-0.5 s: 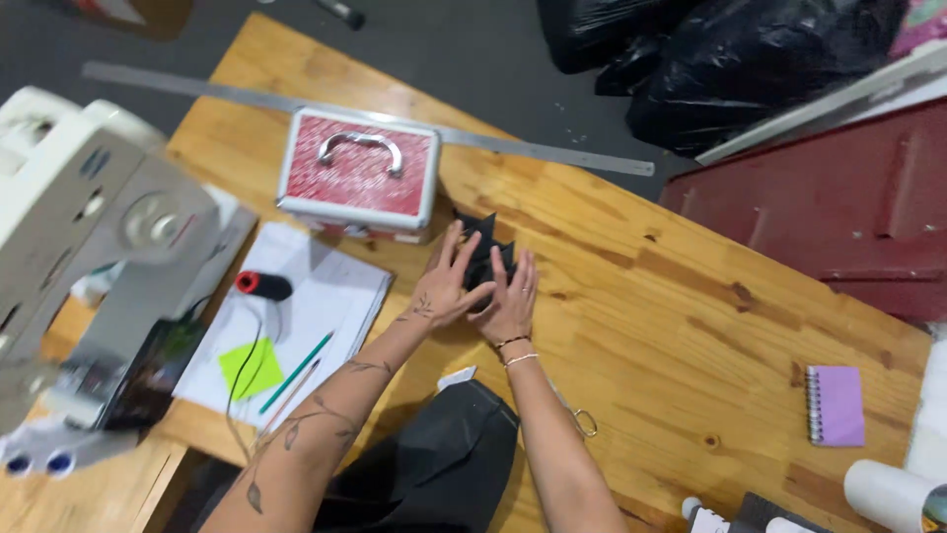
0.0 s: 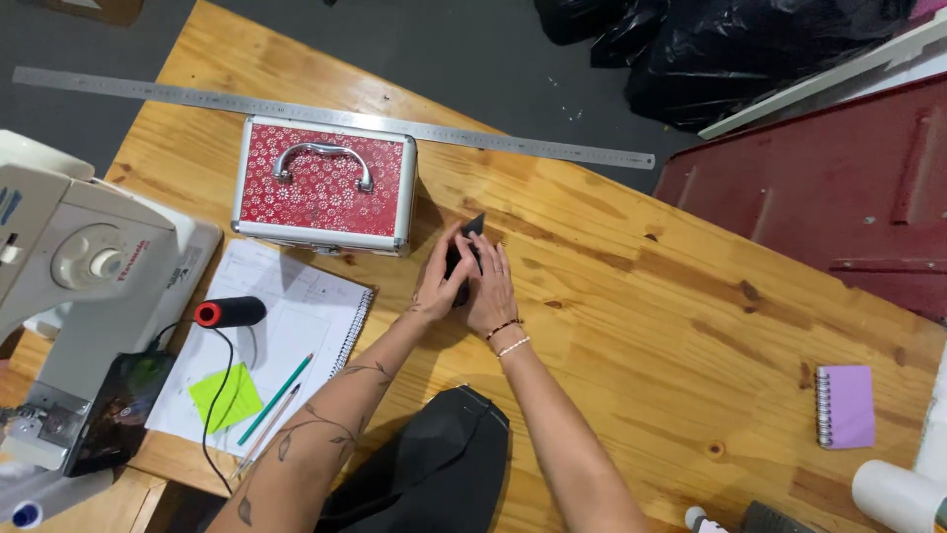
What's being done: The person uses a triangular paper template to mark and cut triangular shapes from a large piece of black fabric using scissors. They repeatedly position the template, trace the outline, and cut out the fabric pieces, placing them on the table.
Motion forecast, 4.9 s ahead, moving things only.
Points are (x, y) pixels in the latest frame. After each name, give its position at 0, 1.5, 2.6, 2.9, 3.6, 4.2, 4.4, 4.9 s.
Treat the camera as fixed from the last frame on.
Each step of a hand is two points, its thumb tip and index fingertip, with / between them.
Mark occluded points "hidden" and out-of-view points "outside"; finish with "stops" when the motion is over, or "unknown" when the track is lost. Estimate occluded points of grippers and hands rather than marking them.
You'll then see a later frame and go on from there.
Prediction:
bunch of small black fabric scraps: (465, 255) (320, 507) outside outside outside hidden hidden hidden
black fabric piece with chalk marks: (429, 471) (340, 530) outside (95, 532) outside outside outside outside
left hand: (472, 259)/(459, 220) outside outside outside outside outside outside outside
right hand: (451, 290)/(457, 238) (314, 483)/(312, 472) outside outside outside outside outside outside

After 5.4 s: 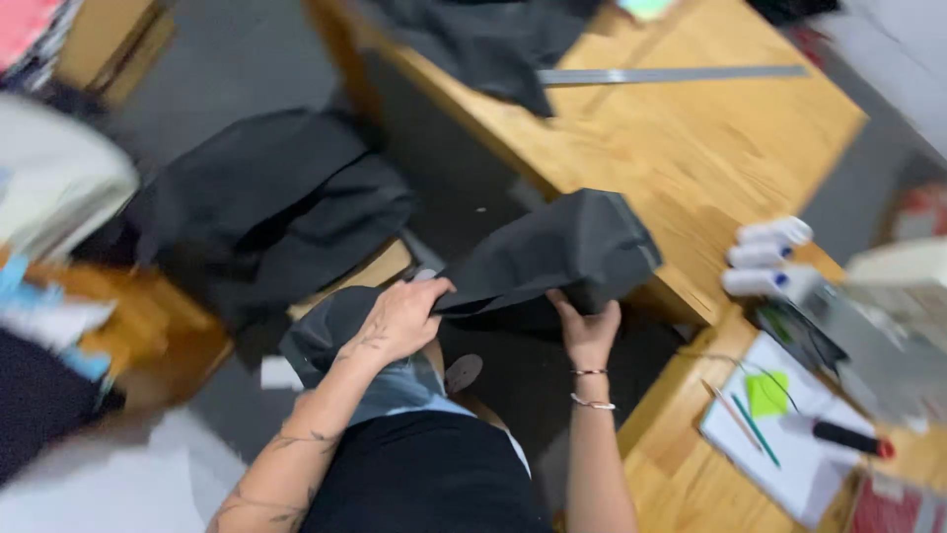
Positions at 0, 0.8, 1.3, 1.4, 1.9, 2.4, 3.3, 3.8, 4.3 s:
black fabric piece with chalk marks: (518, 269) (264, 181) (244, 221) stops
large black fabric sheet: (473, 30) (473, 30) (473, 30) (473, 30) (473, 30) outside outside outside (69, 11)
large black fabric sheet: hidden (487, 47) (487, 47) (487, 47) (487, 47) (487, 47) outside outside outside
left hand: (440, 312)/(453, 290) (74, 80)/outside (296, 227)/(296, 218) (304, 238)/(307, 231) (313, 215)/(316, 211) (422, 127)/(424, 126) (200, 72)/(232, 63) (106, 152)/(121, 139) (107, 125)/(105, 120)
right hand: (548, 293)/(565, 282) (413, 259)/(423, 235) (321, 245)/(326, 221) (312, 252)/(312, 226) (380, 151)/(388, 137) outside (520, 25)/(520, 15) (539, 125)/(539, 113) (519, 126)/(534, 110)

